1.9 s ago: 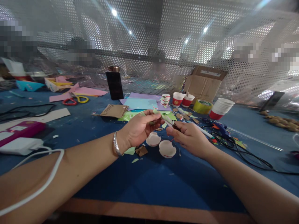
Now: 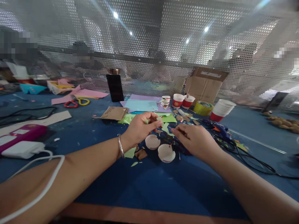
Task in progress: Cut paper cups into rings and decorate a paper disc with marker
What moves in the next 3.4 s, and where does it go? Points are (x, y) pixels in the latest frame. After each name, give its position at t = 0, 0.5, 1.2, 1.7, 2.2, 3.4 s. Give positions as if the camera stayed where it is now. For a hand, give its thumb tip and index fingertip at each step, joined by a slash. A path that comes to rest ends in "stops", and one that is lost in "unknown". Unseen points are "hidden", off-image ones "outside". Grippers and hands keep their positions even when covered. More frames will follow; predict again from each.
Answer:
small light green paper strip: (150, 120) (157, 119) (164, 123) (163, 123) (156, 118) (178, 184)
left hand: (164, 122)/(161, 123) (166, 119)/(161, 119) (160, 113)/(166, 111) (165, 118)/(162, 134) (163, 123)/(159, 127) (173, 190)/(176, 189)
right hand: (173, 130)/(180, 139) (172, 129)/(175, 134) (164, 133)/(162, 130) (173, 132)/(167, 128) (177, 129)/(172, 129) (208, 134)/(207, 134)

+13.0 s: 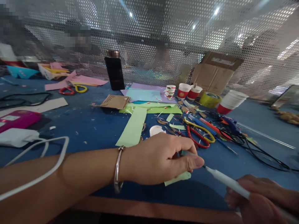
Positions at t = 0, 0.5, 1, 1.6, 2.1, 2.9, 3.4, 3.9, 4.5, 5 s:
white marker: hidden (250, 201) (257, 192) (163, 112) (158, 114) (158, 114) (158, 114) (158, 114) hidden hidden
wide light green paper strip: (133, 128) (133, 128) (133, 128) (133, 128) (133, 128) (133, 128) (123, 124) (118, 119) stops
small brown cardboard piece: hidden hidden (145, 145) (145, 145) (145, 145) (145, 145) (145, 145) (146, 146) (160, 114) (164, 110)
left hand: (210, 168)/(195, 168) (221, 181)/(199, 181) (218, 201)/(196, 178) (159, 110)/(152, 114) (154, 109)/(151, 114) (154, 117)/(148, 114) (137, 120)/(144, 112) (147, 147)/(145, 139) (163, 115)/(164, 112) (165, 112)/(162, 108)

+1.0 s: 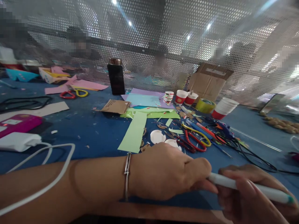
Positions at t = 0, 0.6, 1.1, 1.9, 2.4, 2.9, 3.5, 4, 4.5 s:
white marker: (248, 187) (164, 118) (159, 119) (158, 119) (158, 119) (158, 119) hidden hidden hidden
wide light green paper strip: (134, 133) (134, 133) (134, 133) (134, 133) (125, 128) (123, 124) stops
small brown cardboard piece: (146, 147) (146, 147) (146, 147) (146, 147) (146, 147) (147, 149) (161, 119) (165, 116) (165, 115)
red and yellow scissors: (193, 136) (193, 136) (193, 136) (193, 136) (193, 136) (193, 136) (193, 136) (196, 134) (199, 126)
left hand: (216, 197)/(196, 178) (159, 115)/(153, 119) (155, 114)/(152, 119) (155, 122)/(149, 119) (138, 124)/(145, 117) (149, 150)/(147, 143) (164, 120)/(165, 118) (166, 117)/(163, 113) (165, 116)/(162, 112)

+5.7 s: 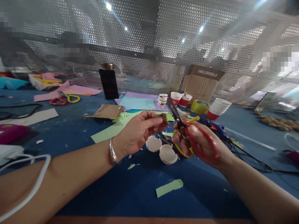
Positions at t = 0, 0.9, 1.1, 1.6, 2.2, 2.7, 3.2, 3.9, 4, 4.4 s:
small brown cardboard piece: (163, 119) (166, 124) (166, 125) (167, 126) (163, 124) (164, 124) (166, 126) (166, 127) (165, 127) (163, 126)
red and yellow scissors: (188, 129) (184, 137) stops
left hand: (164, 120)/(157, 117) (169, 123)/(160, 122) (169, 123)/(160, 122) (168, 125)/(162, 124) (167, 122)/(165, 123) (168, 124)/(164, 124) (169, 126)/(167, 127) (172, 127)/(168, 130) (173, 127)/(168, 130) (170, 125)/(168, 127)
right hand: (188, 124)/(179, 132) (171, 143)/(174, 136) (171, 143)/(175, 137) (172, 142)/(179, 144) (172, 140)/(180, 143) (169, 147)/(177, 142) (170, 146)/(180, 146) (170, 142)/(182, 148) (170, 140)/(182, 148) (171, 142)/(180, 143)

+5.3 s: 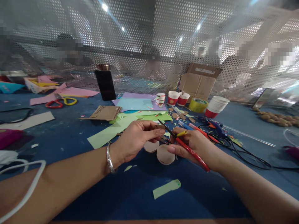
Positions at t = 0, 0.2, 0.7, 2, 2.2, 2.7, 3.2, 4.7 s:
small brown cardboard piece: (161, 128) (161, 128) (161, 126) (167, 137) (167, 137) (165, 134) (161, 125) (161, 125)
red and yellow scissors: (181, 141) (182, 141) (183, 140) (183, 145) (183, 146) (183, 144) (187, 140) (188, 140)
left hand: (170, 131)/(167, 131) (170, 131)/(167, 132) (170, 130)/(164, 133) (169, 138)/(166, 145) (170, 139)/(165, 146) (170, 136)/(164, 141) (162, 125)/(165, 128) (161, 123)/(156, 124)
right hand: (166, 150)/(177, 150) (166, 149)/(177, 150) (166, 140)/(178, 147) (168, 149)/(179, 149) (168, 149)/(180, 149) (168, 142)/(182, 147) (180, 140)/(184, 137) (173, 149)/(175, 139)

